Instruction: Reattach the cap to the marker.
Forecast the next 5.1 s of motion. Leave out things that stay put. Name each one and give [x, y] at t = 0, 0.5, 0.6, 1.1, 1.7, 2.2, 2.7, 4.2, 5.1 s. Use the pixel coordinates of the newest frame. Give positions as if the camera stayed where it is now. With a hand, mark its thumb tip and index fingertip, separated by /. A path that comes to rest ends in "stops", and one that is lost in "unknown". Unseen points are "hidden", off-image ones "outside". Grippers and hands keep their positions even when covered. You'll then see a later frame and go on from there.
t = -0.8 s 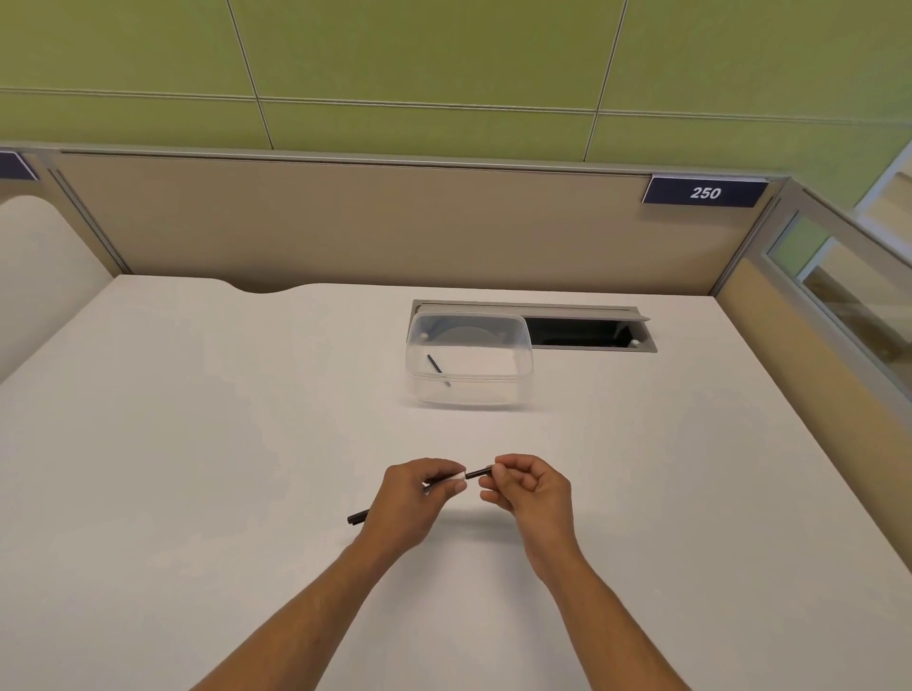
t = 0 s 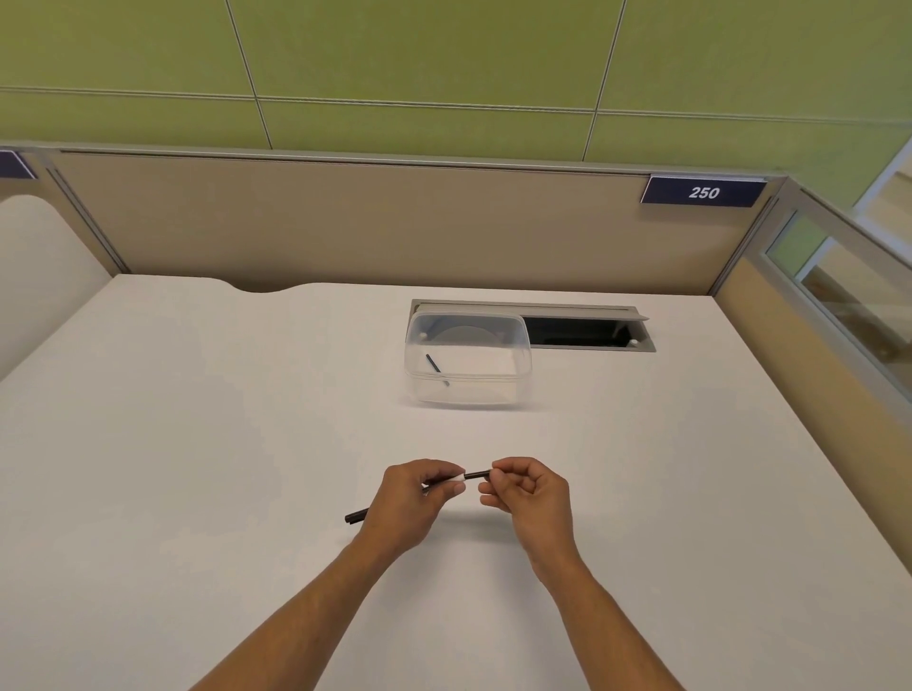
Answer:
white marker with black ends: [408, 497] [415, 497] [416, 497] [419, 493] [448, 495] [463, 486] [465, 487] [468, 490] [470, 497]
left hand: [460, 483]/[463, 473] [468, 489]/[473, 484] [467, 491]/[471, 487] [472, 486]/[475, 481] [480, 493]/[479, 469] [431, 484]/[431, 492] [429, 486]/[431, 496] [429, 485]/[426, 499] [432, 491]/[436, 498]
right hand: [493, 474]/[493, 468] [478, 484]/[476, 481] [477, 486]/[475, 484] [484, 487]/[480, 486] [499, 497]/[499, 495] [516, 491]/[516, 489] [519, 484]/[515, 491] [513, 480]/[520, 514] [513, 491]/[517, 518]

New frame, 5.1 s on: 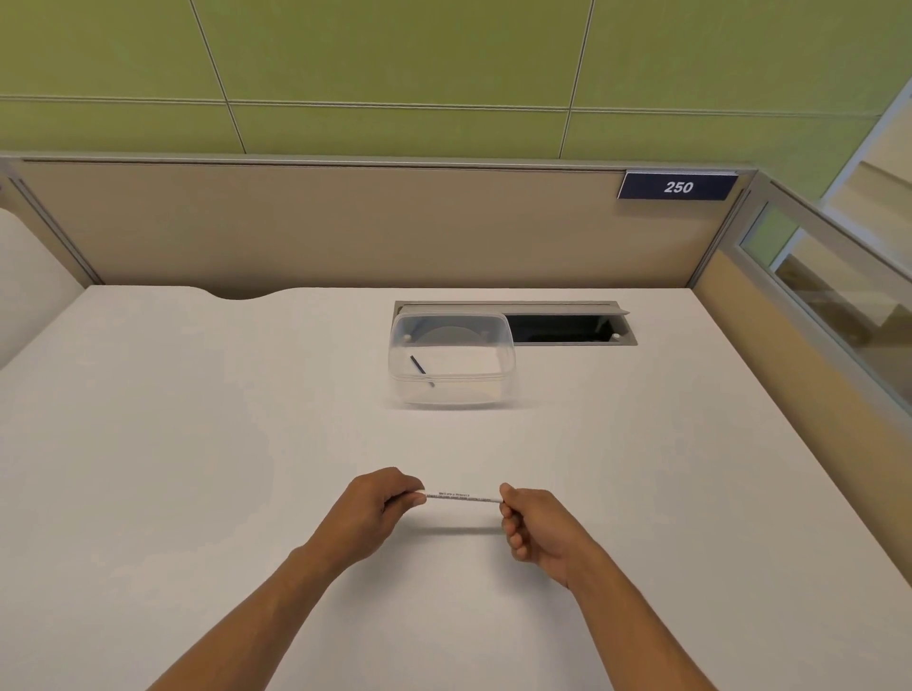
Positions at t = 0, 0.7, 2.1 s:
white marker with black ends: [457, 497] [453, 486] [457, 459]
left hand: [418, 493]/[423, 500] [404, 490]/[410, 484] [409, 463]/[416, 460]
right hand: [500, 489]/[504, 515] [510, 487]/[505, 496] [509, 462]/[501, 459]

